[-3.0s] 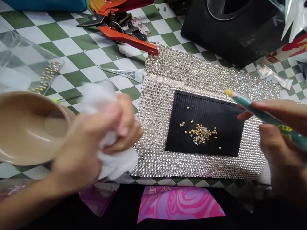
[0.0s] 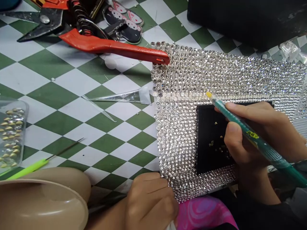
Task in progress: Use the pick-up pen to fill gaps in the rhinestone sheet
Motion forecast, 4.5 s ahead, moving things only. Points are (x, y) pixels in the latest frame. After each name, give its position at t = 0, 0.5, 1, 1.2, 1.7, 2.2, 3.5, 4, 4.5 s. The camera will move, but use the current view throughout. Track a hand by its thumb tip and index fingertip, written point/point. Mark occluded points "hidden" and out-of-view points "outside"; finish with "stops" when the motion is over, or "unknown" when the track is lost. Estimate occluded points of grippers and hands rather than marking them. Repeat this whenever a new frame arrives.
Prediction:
green pick-up pen with yellow tip: (257, 141) (255, 139) (291, 117) outside outside outside hidden (295, 182) hidden
crumpled white tissue: (171, 226) (166, 219) (161, 214) (158, 211) (150, 191) (150, 193) (148, 191) (148, 189) (149, 192)
right hand: (223, 124)/(226, 104) (218, 127)/(219, 109) unknown

